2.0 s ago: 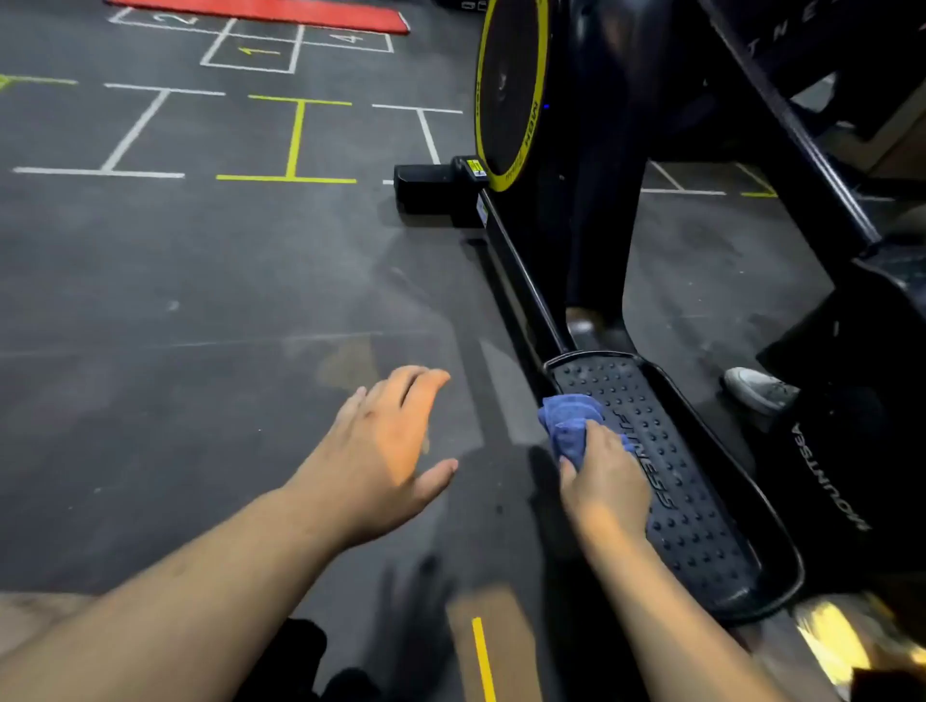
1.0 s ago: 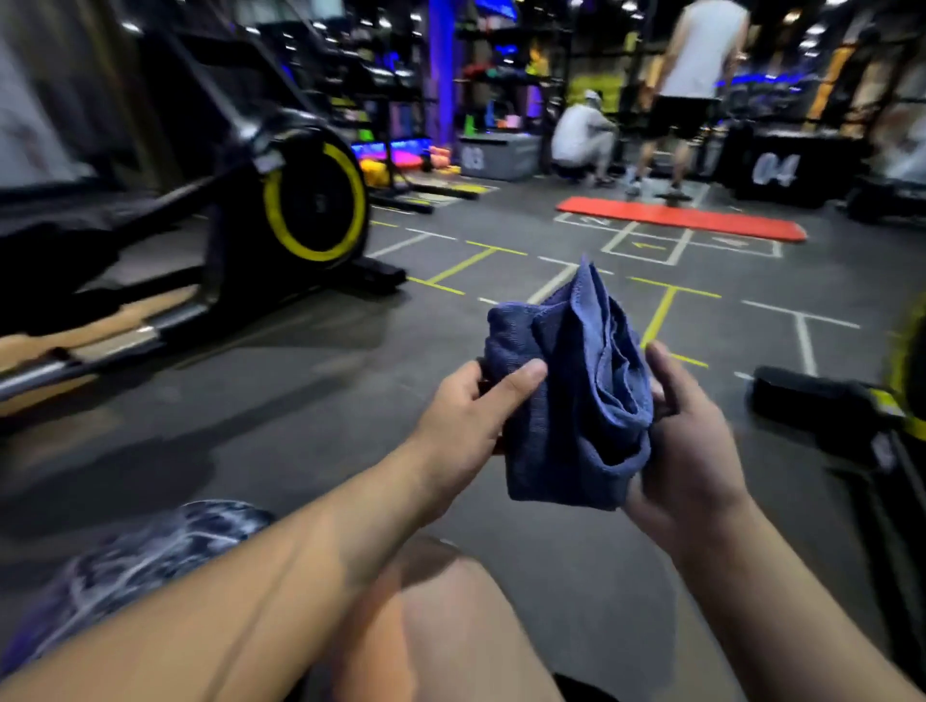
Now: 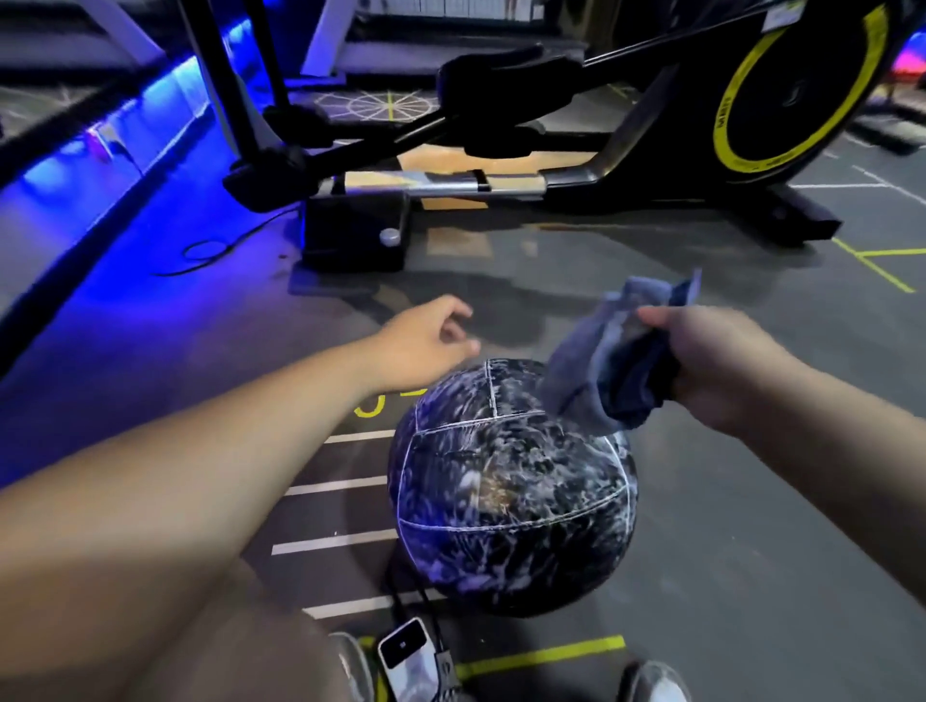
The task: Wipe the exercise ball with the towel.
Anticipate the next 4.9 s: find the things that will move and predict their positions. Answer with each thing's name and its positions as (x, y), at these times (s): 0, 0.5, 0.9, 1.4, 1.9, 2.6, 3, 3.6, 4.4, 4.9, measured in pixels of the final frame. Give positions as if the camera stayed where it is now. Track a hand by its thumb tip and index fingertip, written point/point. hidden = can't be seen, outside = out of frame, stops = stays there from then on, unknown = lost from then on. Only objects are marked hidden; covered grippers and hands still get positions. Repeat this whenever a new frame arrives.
blue towel: (615, 359) (533, 421) (564, 420) (619, 406) (563, 407) (611, 418) (616, 395) (574, 392) (580, 451) (608, 386)
black exercise ball with white stitching: (512, 486) (512, 492) (530, 484) (558, 461) (572, 478) (584, 482) (588, 481) (596, 480) (606, 484) (617, 491)
left hand: (477, 346)/(471, 321) (440, 472)/(457, 390) (479, 478)/(487, 376) (516, 458)/(499, 374) (511, 465)/(504, 416) (560, 475)/(540, 384) (557, 488)/(542, 394) (557, 492)/(544, 401) (564, 504)/(537, 391) (585, 517)/(538, 391)
right hand: (635, 310)/(629, 305) (547, 442)/(540, 408) (563, 448)/(584, 379) (616, 416)/(627, 375) (534, 465)/(512, 434) (639, 408)/(620, 387) (600, 411)/(606, 380) (584, 411)/(567, 398) (595, 484)/(574, 461) (604, 389)/(595, 382)

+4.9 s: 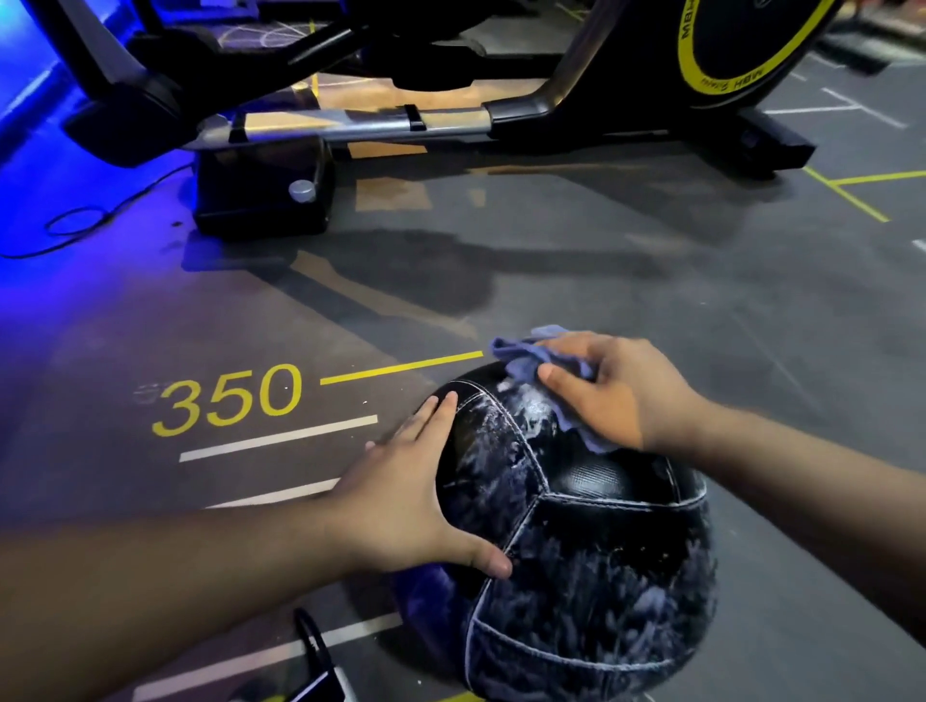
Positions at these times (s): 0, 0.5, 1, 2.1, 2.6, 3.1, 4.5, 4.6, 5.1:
blue towel: (547, 369) (557, 375) (493, 421) (507, 398) (547, 367) (517, 469) (560, 399) (583, 374) (605, 356)
black exercise ball with white stitching: (556, 533) (562, 547) (543, 534) (559, 553) (581, 551) (585, 535) (632, 527) (641, 537) (641, 539)
left hand: (511, 576)/(453, 383) (521, 601)/(467, 393) (489, 551)/(464, 388) (511, 566)/(490, 398) (505, 606)/(492, 398) (502, 540)/(514, 384) (579, 546)/(518, 389) (595, 564)/(522, 388) (598, 575)/(521, 394)
right hand: (541, 374)/(530, 364) (555, 362)/(542, 358) (521, 439)/(497, 382) (521, 421)/(496, 393) (550, 369)/(542, 360) (562, 522)/(517, 471) (579, 438)/(555, 396) (589, 375)/(572, 352) (602, 345)/(616, 365)

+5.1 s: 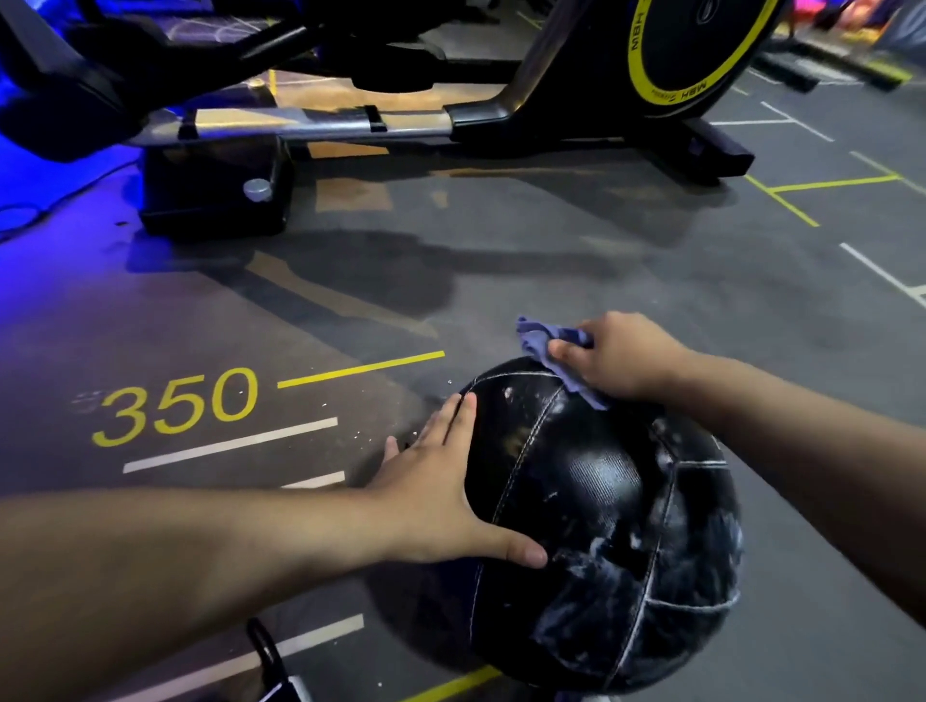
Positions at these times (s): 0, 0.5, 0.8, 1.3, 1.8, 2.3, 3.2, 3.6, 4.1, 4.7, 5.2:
blue towel: (553, 350) (500, 371) (517, 370) (510, 408) (529, 451) (581, 361) (537, 368) (546, 360) (521, 398) (558, 427) (538, 452)
black exercise ball with white stitching: (586, 524) (586, 529) (585, 525) (569, 501) (570, 487) (572, 490) (549, 478) (556, 473) stops
left hand: (543, 560)/(473, 389) (536, 550)/(478, 395) (532, 551)/(474, 404) (517, 487)/(483, 388) (496, 435)/(460, 361) (495, 357)/(478, 338) (497, 370)/(495, 332) (503, 362)/(498, 325) (483, 368)/(478, 312) (503, 371)/(485, 321) (480, 371)/(472, 330)
right hand: (548, 340)/(564, 358) (494, 367)/(496, 371) (526, 372)/(512, 361) (561, 431)/(536, 393) (559, 507)/(525, 464) (590, 378)/(573, 337) (560, 416)/(534, 382) (566, 391)/(550, 355) (553, 423)/(529, 386) (597, 446)/(571, 414) (563, 518)/(534, 479)

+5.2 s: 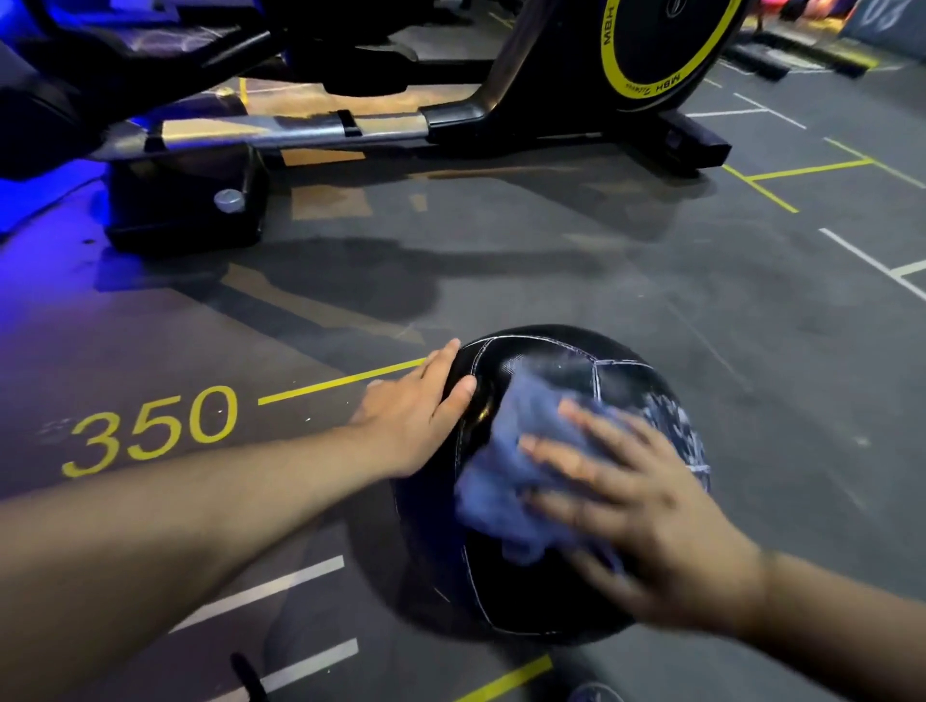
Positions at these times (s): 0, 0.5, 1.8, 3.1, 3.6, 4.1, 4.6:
blue towel: (528, 463) (615, 364) (511, 404) (513, 514) (549, 335) (550, 316) (492, 480)
black exercise ball with white stitching: (550, 485) (555, 469) (520, 461) (508, 485) (514, 430) (538, 455) (508, 523)
left hand: (464, 379)/(454, 336) (480, 356)/(454, 314) (459, 342)/(469, 312) (456, 365)/(474, 328) (439, 340)/(435, 312) (439, 388)/(436, 389) (441, 447)/(450, 372)
right hand: (557, 534)/(525, 492) (617, 360)/(605, 324) (542, 433)/(518, 393) (526, 598)/(482, 580) (565, 354)/(550, 312) (568, 319)/(555, 295) (498, 555)/(486, 472)

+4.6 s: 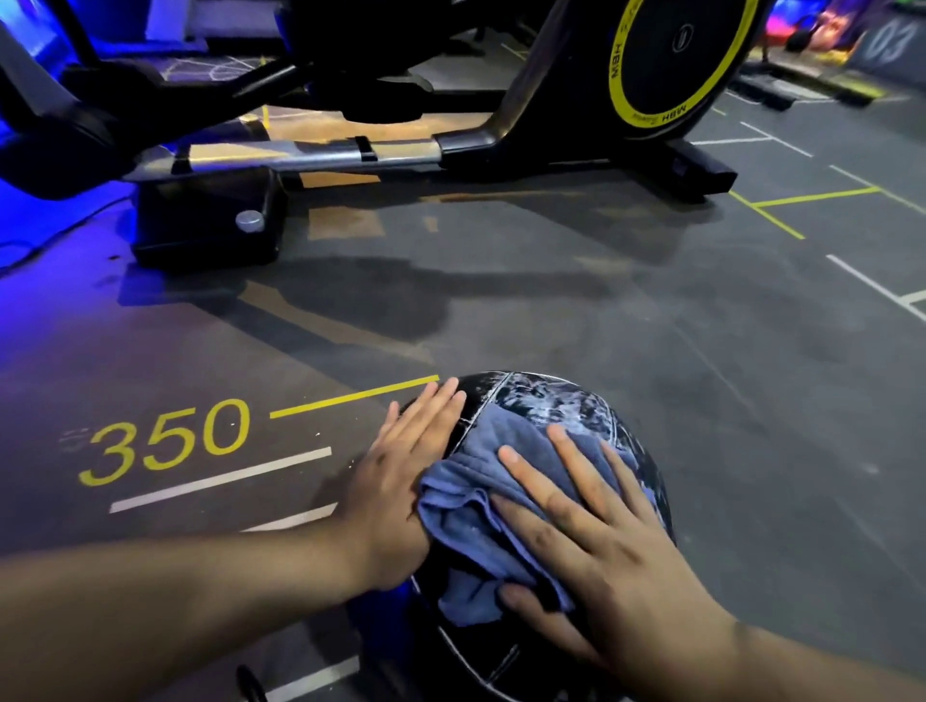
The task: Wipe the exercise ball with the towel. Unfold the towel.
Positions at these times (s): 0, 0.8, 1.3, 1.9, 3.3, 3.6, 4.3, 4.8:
blue towel: (499, 499) (536, 454) (538, 465) (544, 487) (569, 398) (600, 389) (535, 476) (528, 425)
black exercise ball with white stitching: (514, 543) (525, 541) (530, 542) (533, 579) stops
left hand: (450, 465)/(460, 393) (516, 426)/(497, 354) (502, 442)/(495, 363) (457, 464)/(446, 423) (474, 243)/(466, 265) (520, 316)/(518, 285) (445, 536)/(489, 491) (449, 367)/(446, 332)
right hand: (504, 573)/(493, 491) (549, 507)/(517, 465) (567, 475)/(558, 400) (587, 502)/(574, 445) (652, 320)/(623, 320) (695, 251)/(671, 230) (639, 534)/(624, 492) (593, 355)/(596, 336)

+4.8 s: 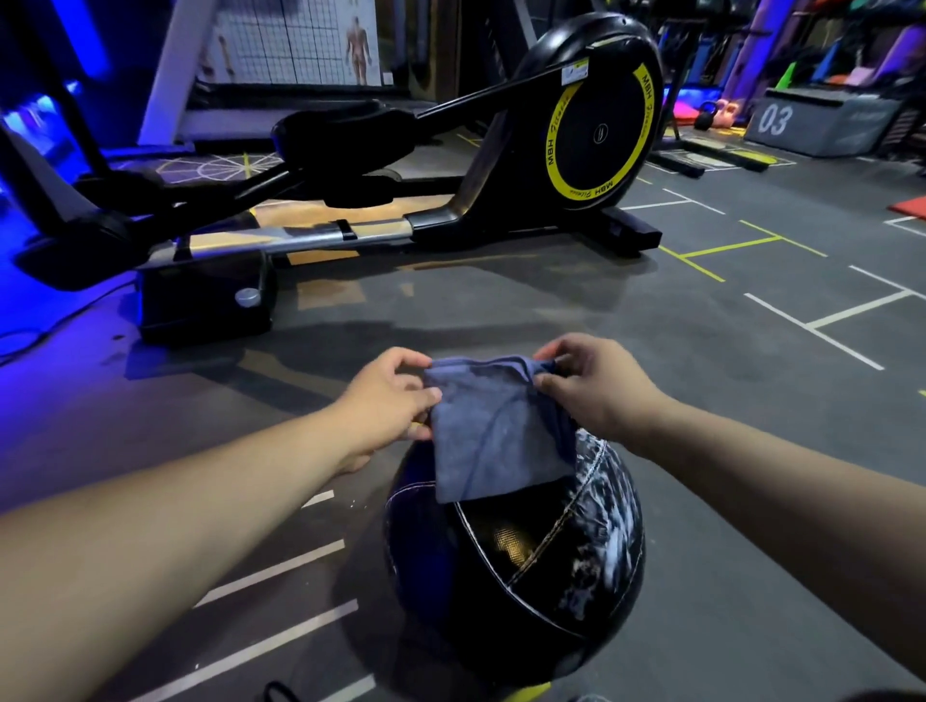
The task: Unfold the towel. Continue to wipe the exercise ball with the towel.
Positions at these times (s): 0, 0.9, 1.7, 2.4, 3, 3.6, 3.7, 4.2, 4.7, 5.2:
blue towel: (498, 427) (494, 440) (520, 445) (577, 410) (546, 445) (478, 451) (486, 447) (544, 429) (582, 416) (534, 439)
black exercise ball with white stitching: (514, 550) (521, 548) (535, 544) (537, 543) (518, 559) (563, 572) (565, 574) (581, 574) (601, 570) (602, 591)
left hand: (438, 390)/(434, 367) (444, 473)/(453, 429) (435, 534)/(452, 429) (462, 514)/(459, 439) (500, 540)/(441, 448) (530, 590)/(479, 450) (535, 583)/(482, 468) (576, 612)/(512, 466) (614, 551)/(520, 450) (632, 602)/(521, 468)
right hand: (537, 374)/(537, 361) (493, 470)/(481, 432) (507, 490)/(508, 411) (587, 419)/(580, 416) (555, 473)/(545, 427) (478, 455)/(482, 448) (492, 459)/(489, 453) (561, 438)/(550, 426) (587, 419)/(580, 425) (542, 437)/(534, 429)

